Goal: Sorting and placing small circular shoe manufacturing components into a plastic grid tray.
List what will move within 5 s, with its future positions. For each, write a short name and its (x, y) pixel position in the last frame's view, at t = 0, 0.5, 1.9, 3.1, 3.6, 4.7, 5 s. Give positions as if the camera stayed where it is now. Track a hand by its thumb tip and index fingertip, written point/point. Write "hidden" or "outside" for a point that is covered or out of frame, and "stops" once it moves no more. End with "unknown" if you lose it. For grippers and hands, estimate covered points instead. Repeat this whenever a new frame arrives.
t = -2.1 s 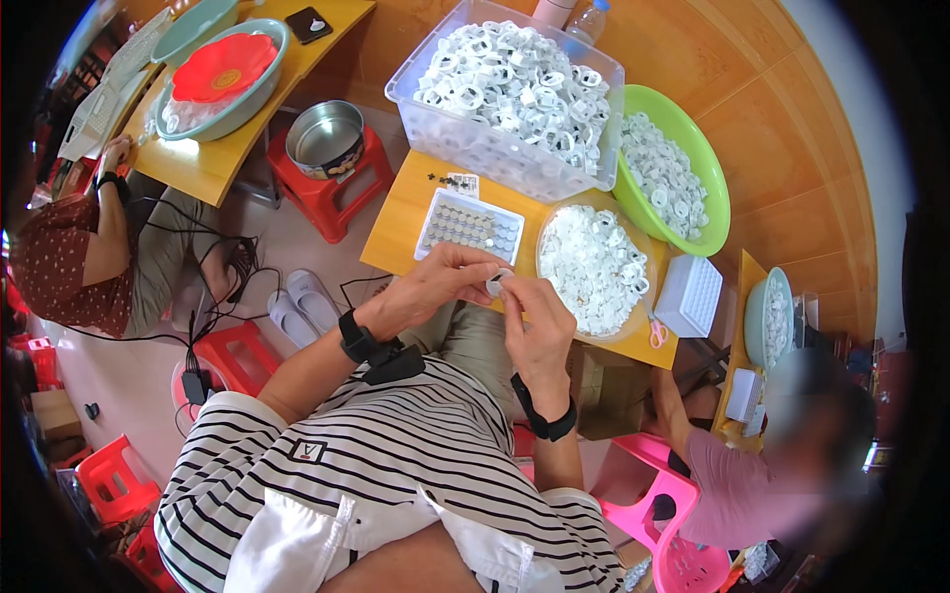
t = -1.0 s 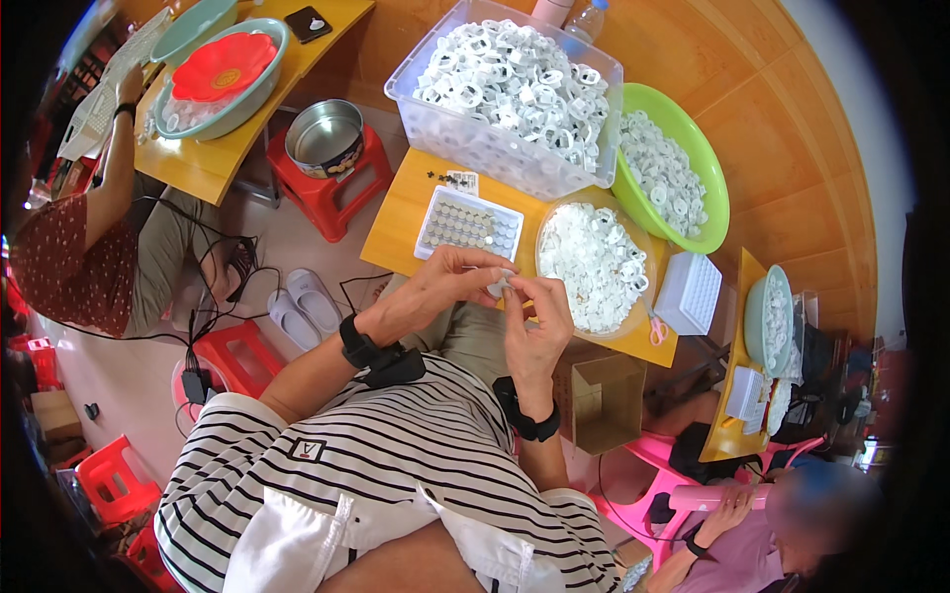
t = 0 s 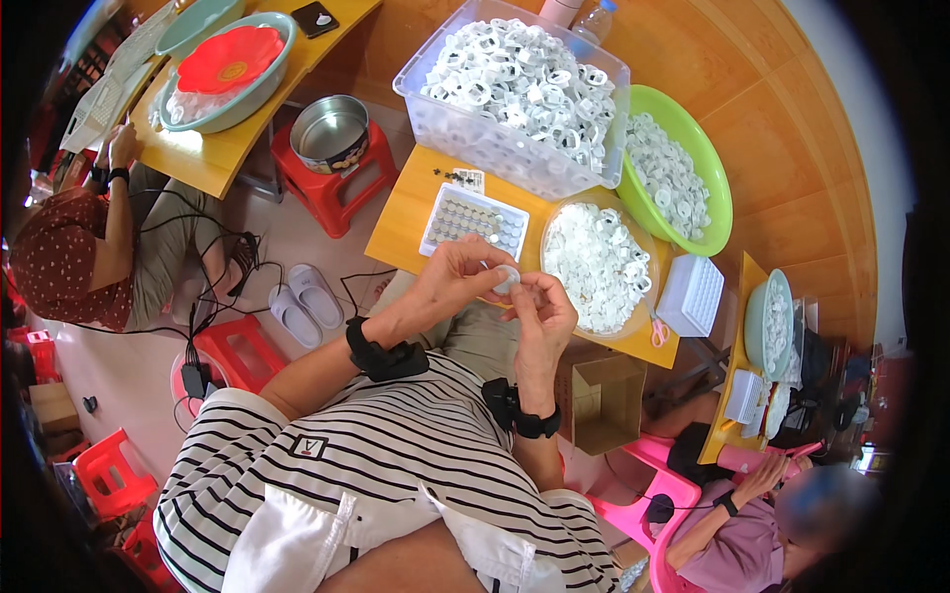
white round plastic housing: (506, 279) (502, 279) (504, 275) (539, 261) hidden hidden hidden
white round plastic housing: hidden hidden hidden hidden hidden (612, 277) (546, 285)
left hand: (507, 272)/(518, 267) (501, 274)/(511, 268) (484, 282)/(513, 265) (474, 262)/(485, 230) (426, 223)/(435, 218) (464, 249)/(471, 238) (510, 280)/(517, 265)
right hand: (516, 285)/(520, 277) (507, 281)/(514, 277) (510, 283)/(518, 262) (553, 270)/(555, 266) (666, 268)/(672, 259) (627, 283)/(606, 262) (565, 284)/(537, 267)

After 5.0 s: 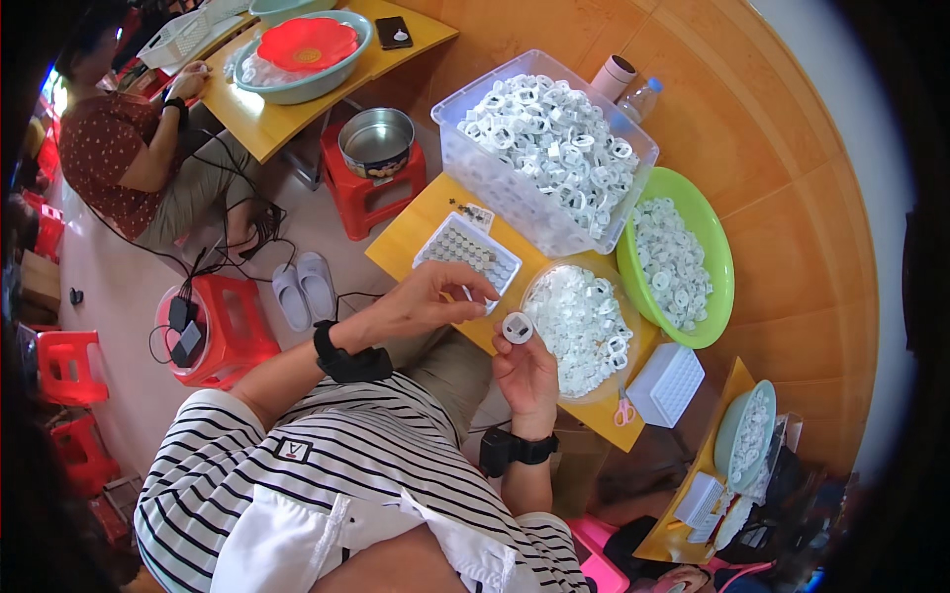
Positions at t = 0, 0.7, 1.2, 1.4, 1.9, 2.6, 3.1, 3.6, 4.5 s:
white round plastic housing: (517, 328) (460, 301) (447, 299) (443, 294) (437, 269) (453, 283) (456, 289) (445, 271) (451, 286)
left hand: (480, 310)/(492, 299) (451, 298)/(451, 291) (446, 282)/(465, 287) (436, 277)/(455, 286) (427, 249)/(448, 261) (447, 260)/(462, 274) (458, 267)/(465, 281) (439, 251)/(454, 265) (448, 265)/(460, 274)
right hand: (533, 331)/(513, 310) (467, 308)/(474, 296) (462, 295)/(462, 283) (485, 293)/(490, 284) (481, 288)/(488, 291) (481, 289)/(487, 286) (466, 299)/(470, 293) (499, 299)/(502, 292) (461, 292)/(467, 283)

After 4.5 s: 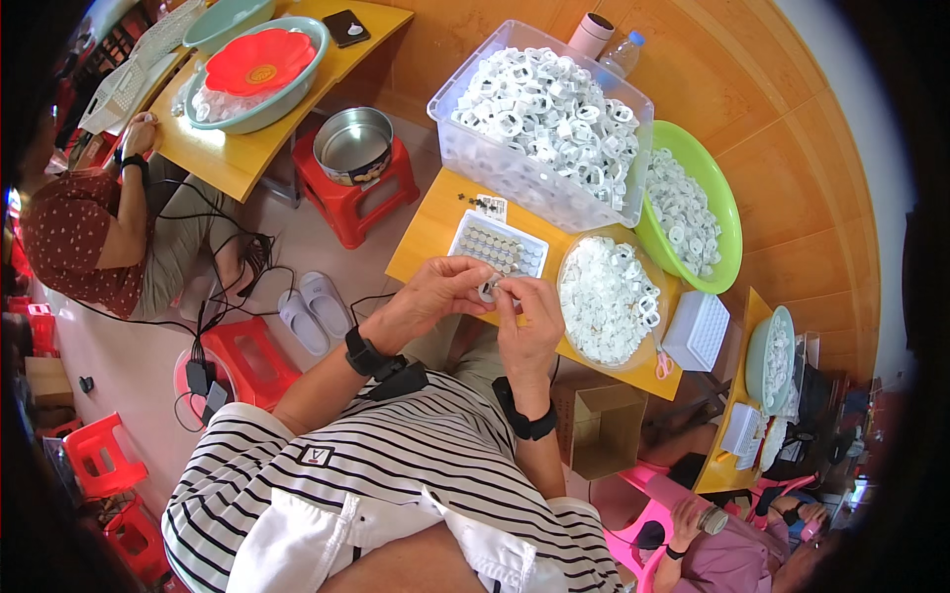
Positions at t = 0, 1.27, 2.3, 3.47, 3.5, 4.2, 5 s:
left hand: (481, 268)/(493, 274) (491, 275)/(501, 287) (464, 260)/(480, 271) (474, 270)/(488, 281) (479, 272)/(493, 283) (490, 277)/(498, 289) (494, 282)/(501, 294)
right hand: (503, 293)/(508, 285) (497, 299)/(503, 293) (567, 316)/(572, 309) (566, 305)/(568, 296) (562, 305)/(564, 296) (503, 304)/(507, 296) (506, 309)/(507, 302)

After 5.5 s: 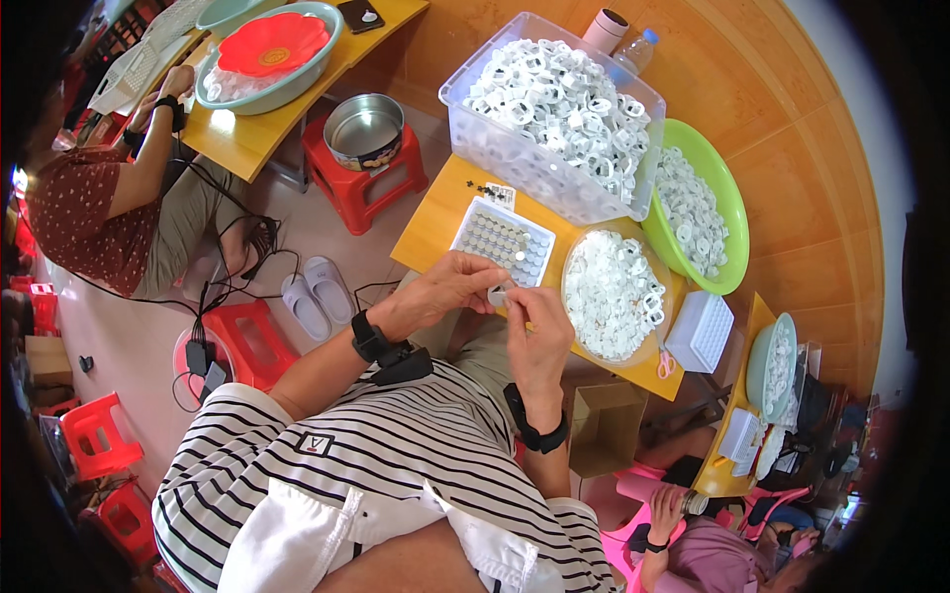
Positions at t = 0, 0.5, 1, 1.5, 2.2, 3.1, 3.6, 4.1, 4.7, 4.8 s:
left hand: (502, 271)/(508, 286) (502, 274)/(506, 291) (503, 278)/(508, 294) (503, 276)/(507, 292) (500, 281)/(508, 293) (497, 288)/(512, 290) stops
right hand: (514, 302)/(515, 294) (513, 302)/(515, 295) (516, 301)/(517, 293) (515, 303)/(516, 294) (513, 304)/(512, 297) (512, 304)/(513, 297) (518, 301)/(522, 293) (515, 293)/(517, 291) (520, 287)/(526, 282) (519, 287)/(528, 277)

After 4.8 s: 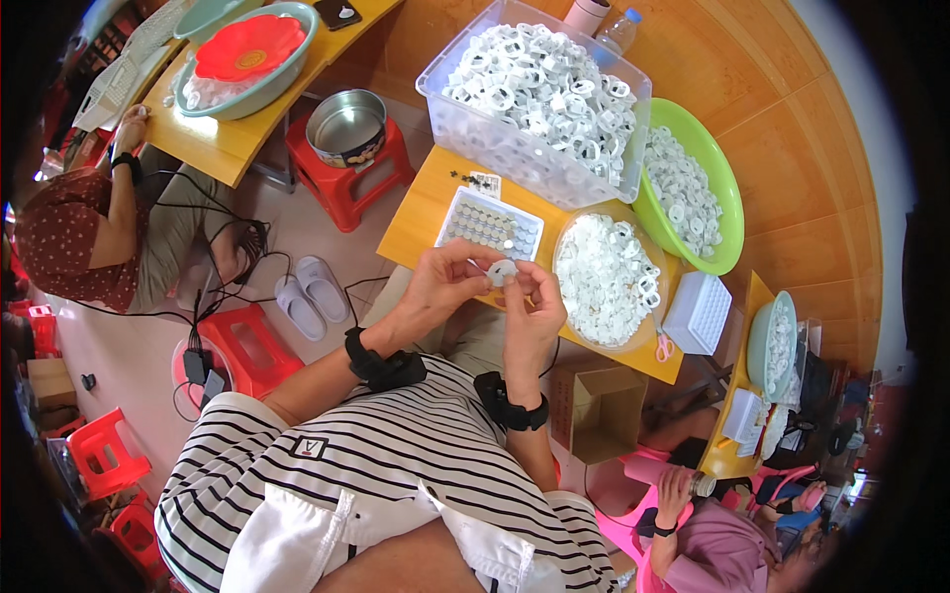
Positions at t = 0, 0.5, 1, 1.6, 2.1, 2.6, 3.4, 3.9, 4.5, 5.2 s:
white round plastic housing: (502, 273) (501, 271) (498, 271) (495, 268) (478, 276) (705, 248) hidden hidden hidden hidden
white round plastic housing: hidden hidden hidden hidden hidden hidden (622, 258) (601, 269) (471, 300) (458, 253)
left hand: (490, 283)/(499, 258) (489, 283)/(508, 263) (490, 282)/(508, 264) (489, 272)/(499, 257) (470, 278)/(482, 267) (449, 248)/(458, 234) (428, 248)/(435, 242) (440, 251)/(449, 249) (464, 287)/(485, 282) (443, 241)/(464, 240)
right hand: (508, 277)/(517, 266) (506, 283)/(516, 260) (505, 280)/(513, 260) (501, 279)/(510, 264) (487, 285)/(494, 276) (700, 251)/(705, 244) (625, 263)/(625, 249) (612, 270)/(605, 261) (484, 294)/(480, 283) (514, 251)/(519, 249)

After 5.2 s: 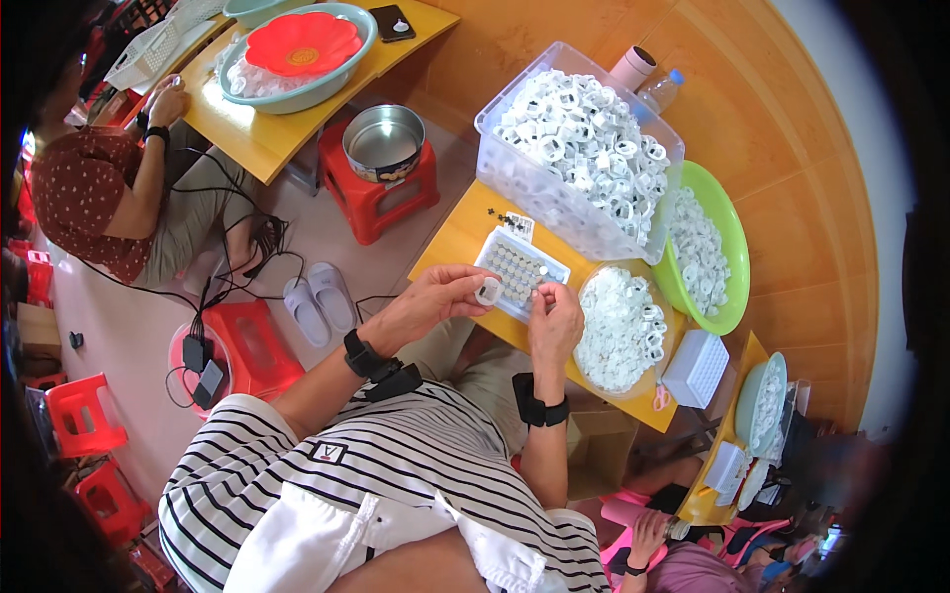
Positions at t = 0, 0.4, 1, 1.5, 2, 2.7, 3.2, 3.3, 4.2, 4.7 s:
white round plastic housing: (488, 291) (488, 292) (495, 299) (496, 287) (491, 285) (499, 300) stops
left hand: (477, 277)/(495, 278) (477, 279)/(494, 280) (491, 287)/(503, 290) (486, 275)/(502, 276) (480, 273)/(498, 275) (492, 285)/(506, 286) stops
right hand: (538, 293)/(543, 292) (517, 303)/(522, 300) (500, 309)/(503, 304) (554, 290)/(557, 278) (543, 286)/(545, 279) (512, 308)/(515, 301) (505, 314)/(509, 305) (503, 315)/(507, 306) (587, 333)/(595, 326) (591, 336)/(596, 331)

